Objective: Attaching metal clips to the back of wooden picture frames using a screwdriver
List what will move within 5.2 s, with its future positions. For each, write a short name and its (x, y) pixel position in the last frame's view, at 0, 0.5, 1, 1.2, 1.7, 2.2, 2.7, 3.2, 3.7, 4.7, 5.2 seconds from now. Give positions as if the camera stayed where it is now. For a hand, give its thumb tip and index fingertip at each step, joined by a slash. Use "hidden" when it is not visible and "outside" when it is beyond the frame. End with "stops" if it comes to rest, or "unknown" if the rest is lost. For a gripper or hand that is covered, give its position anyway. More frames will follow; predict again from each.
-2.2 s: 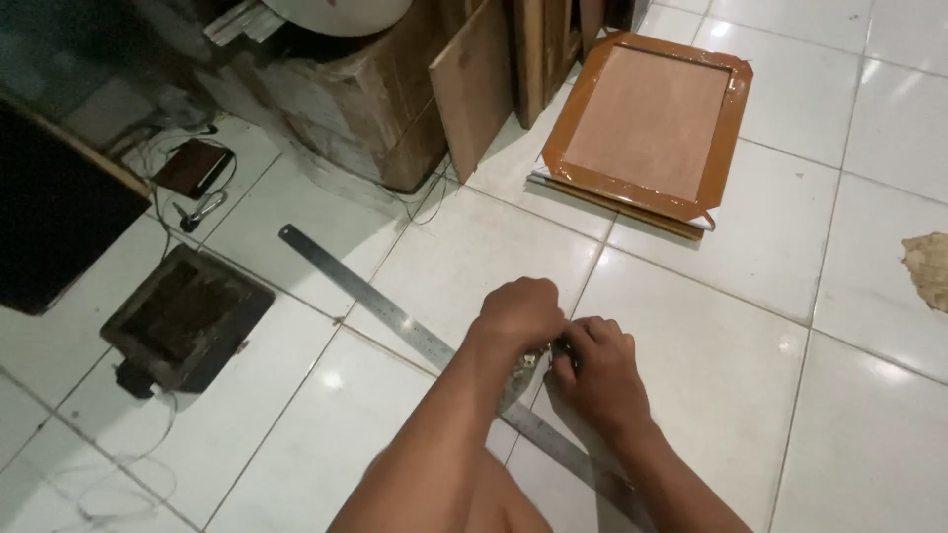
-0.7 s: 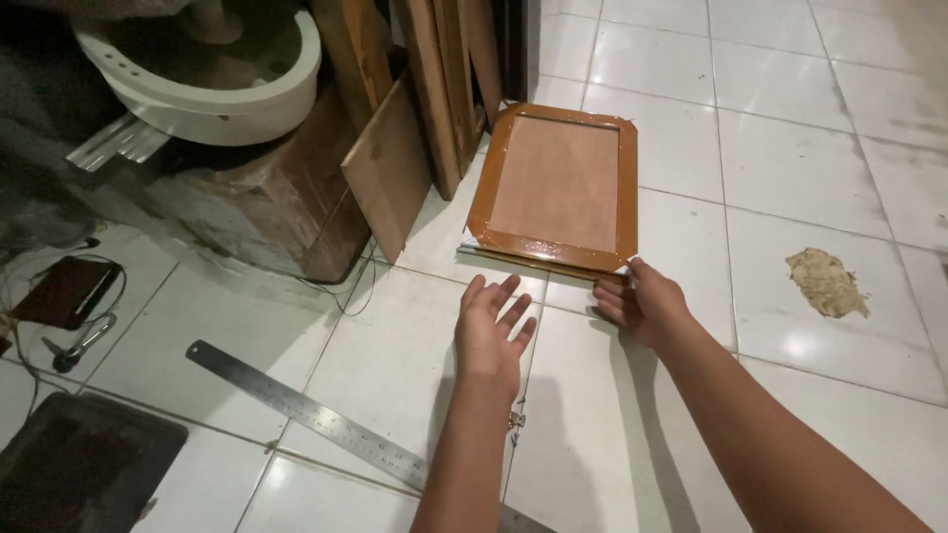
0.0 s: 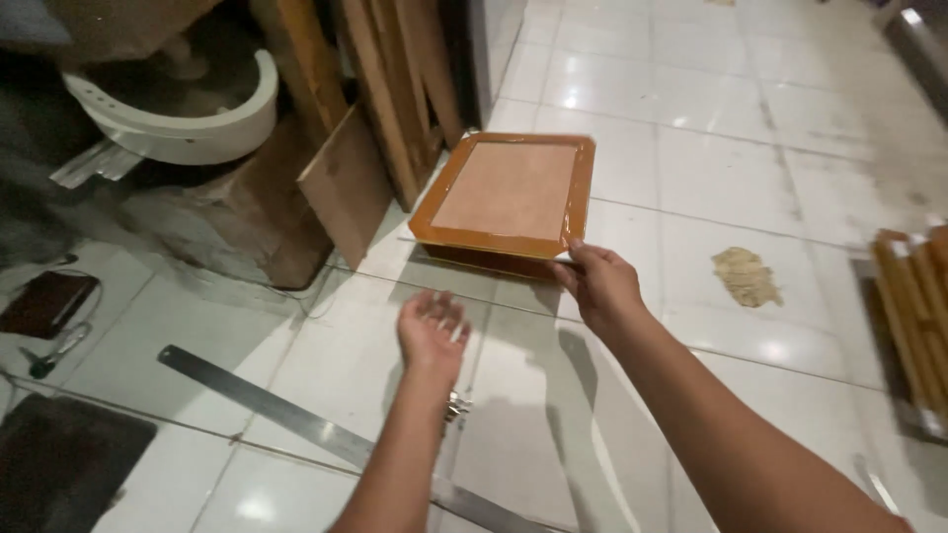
wooden picture frame with brown tape: (508, 190) (695, 378) (691, 418) (683, 411) (691, 413) (688, 402) stops
long steel ruler: (378, 459) (378, 459) (378, 459) (378, 459) (378, 459) (452, 467) (460, 467) (405, 432) (411, 422) (404, 422) (400, 422)
left hand: (423, 293)/(431, 293) (555, 404)/(572, 414) (581, 476)/(588, 441) (555, 453)/(555, 422) (570, 507)/(575, 448) (528, 529)/(565, 504) outside (530, 497)/(503, 463) (586, 475)/(550, 463) (586, 476)/(580, 460) (583, 477)/(584, 468)
right hand: (574, 239)/(579, 247) (833, 518)/(825, 506) outside outside outside (814, 519)/(807, 489) outside outside/(857, 532) (820, 526)/(825, 515) outside/(811, 518) outside/(799, 514)

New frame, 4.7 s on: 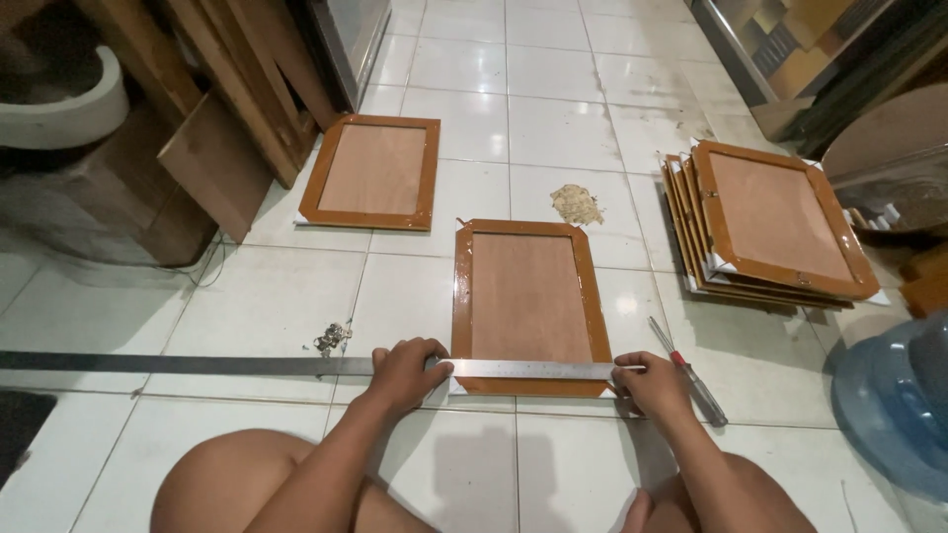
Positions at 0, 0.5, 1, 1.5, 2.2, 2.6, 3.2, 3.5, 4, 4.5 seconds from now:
screwdriver with gray and red handle: (687, 372) (687, 372) (687, 372) (684, 373) (725, 347) (639, 359) (626, 362) (625, 362) (622, 362) (625, 354)
right hand: (615, 376)/(620, 367) (614, 377)/(610, 366) (627, 363)/(625, 353) (678, 374)/(676, 352) (691, 325)/(701, 328) (639, 364)/(636, 345) (630, 366)/(625, 351) (628, 364)/(625, 353) (627, 364)/(622, 351) (633, 358)/(627, 342)

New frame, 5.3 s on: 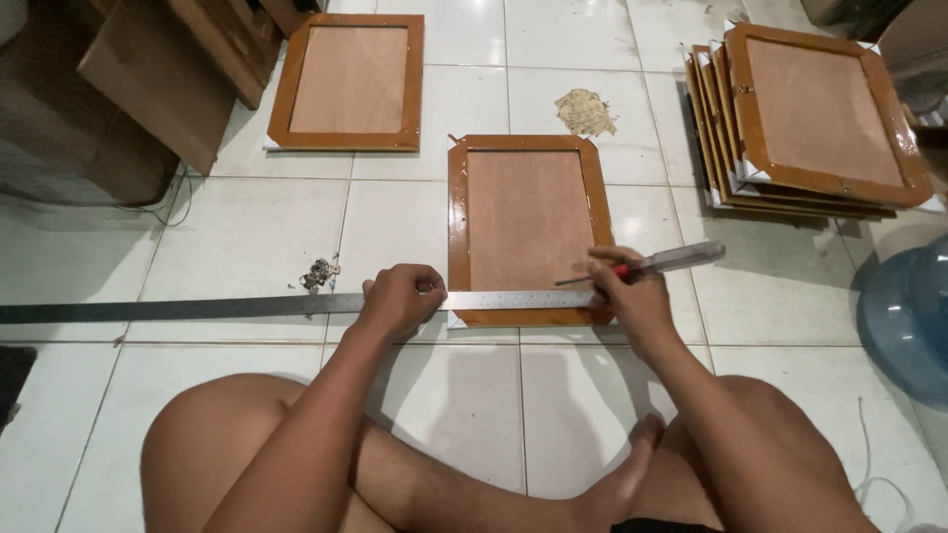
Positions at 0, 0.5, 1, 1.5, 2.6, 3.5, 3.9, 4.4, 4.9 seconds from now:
long steel ruler: (289, 306) (291, 306) (290, 306) (290, 305) (288, 306) (290, 350) (310, 364) (290, 354) (290, 354)
screwdriver with gray and red handle: (644, 265) (619, 269) (614, 273) (609, 275) (609, 278) (673, 256) (661, 258) (574, 302) (406, 277)
left hand: (439, 297)/(445, 294) (438, 298)/(444, 293) (439, 298)/(445, 293) (439, 297)/(444, 293) (438, 297)/(443, 294) (432, 339)/(439, 342) (440, 352)/(434, 351) (319, 306)/(323, 304) (322, 268)/(331, 257)
right hand: (587, 261)/(591, 253) (564, 284)/(573, 287) (562, 292)/(574, 290) (558, 296)/(572, 293) (557, 297)/(572, 295) (631, 264)/(630, 275) (640, 260)/(636, 278) (549, 306)/(554, 312) (384, 288)/(395, 291)

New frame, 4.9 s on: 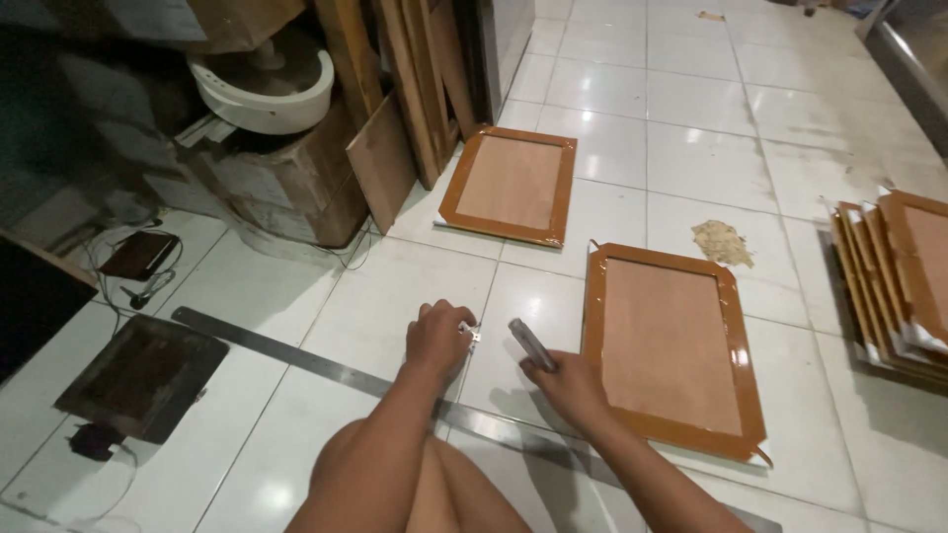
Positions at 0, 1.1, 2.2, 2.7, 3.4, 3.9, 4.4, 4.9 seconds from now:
screwdriver with gray and red handle: (545, 361) (478, 304) (502, 297) (479, 317) (801, 445) (790, 433) (812, 440) (772, 454)
small metal hanger clip: hidden hidden (430, 300) (436, 293) hidden hidden hidden (662, 428)
left hand: (463, 335)/(471, 326) (466, 342)/(460, 340) (436, 303)/(428, 297) (439, 296)/(433, 289) (501, 353)/(497, 352) (595, 426)/(591, 418) (592, 424)/(588, 418) (669, 433)/(664, 414)
right hand: (525, 367)/(530, 372) (483, 312)/(474, 313) (491, 317)/(489, 308) (478, 335)/(483, 336) (769, 441)/(760, 447) (756, 417)/(758, 425) (782, 420)/(778, 427) (744, 437)/(739, 441)

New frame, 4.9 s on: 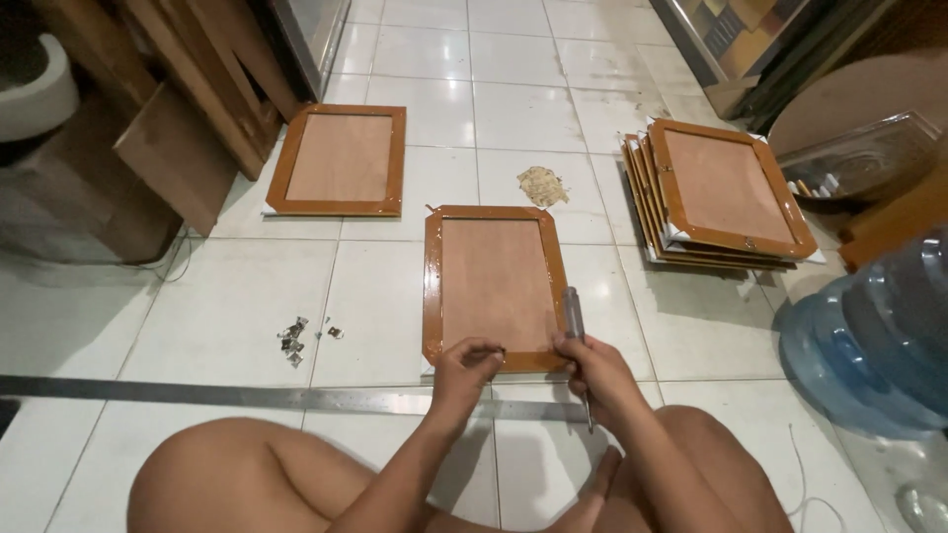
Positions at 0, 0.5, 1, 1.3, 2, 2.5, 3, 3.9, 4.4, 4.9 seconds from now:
screwdriver with gray and red handle: (579, 351) (549, 340) (545, 344) (545, 346) (630, 321) (580, 313) (539, 321) (531, 324) stops
small metal hanger clip: (499, 355) (520, 344) (520, 346) (519, 348) (497, 345) (500, 353) stops
left hand: (504, 357)/(500, 342) (520, 350)/(516, 344) (523, 353)/(518, 340) (520, 355)/(516, 339) (495, 350)/(491, 347) stops
right hand: (557, 344)/(557, 348) (529, 344)/(529, 345) (525, 350)/(522, 348) (518, 354)/(518, 351) (623, 308)/(647, 297) (579, 315)/(624, 283) (530, 331)/(565, 290) (525, 334)/(548, 289) (524, 334)/(543, 299) (526, 328)/(547, 284)

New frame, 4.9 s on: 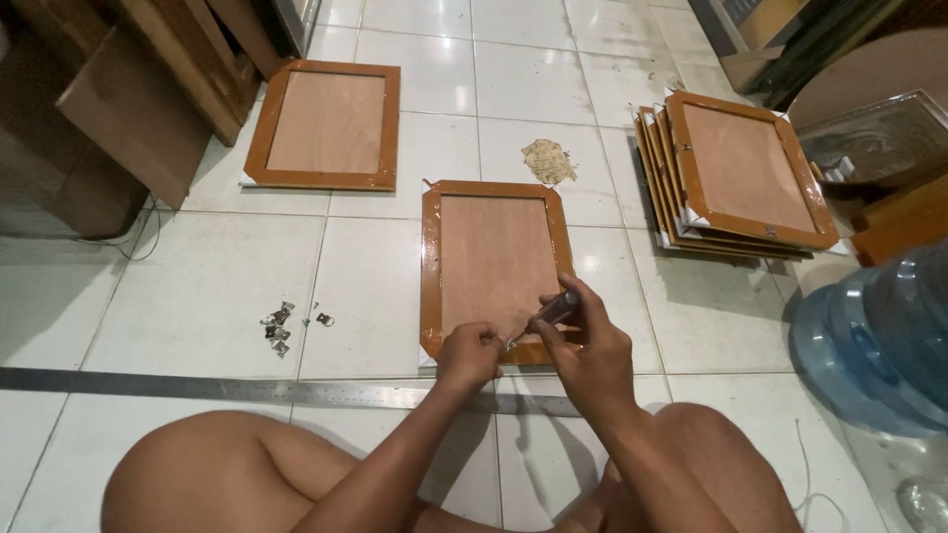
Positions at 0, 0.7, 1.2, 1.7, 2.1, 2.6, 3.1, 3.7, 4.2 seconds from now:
left hand: (499, 342)/(496, 331) (496, 343)/(496, 335) (500, 397)/(505, 351) (500, 398)/(506, 356) (501, 397)/(509, 352) (504, 400)/(509, 352) stops
right hand: (541, 325)/(566, 277) (536, 330)/(548, 298) (549, 331)/(536, 304) (531, 311)/(567, 325) (587, 318)/(533, 338) (544, 316)/(575, 303) (544, 310)/(543, 344) (564, 331)/(532, 337) (555, 323)/(531, 288)

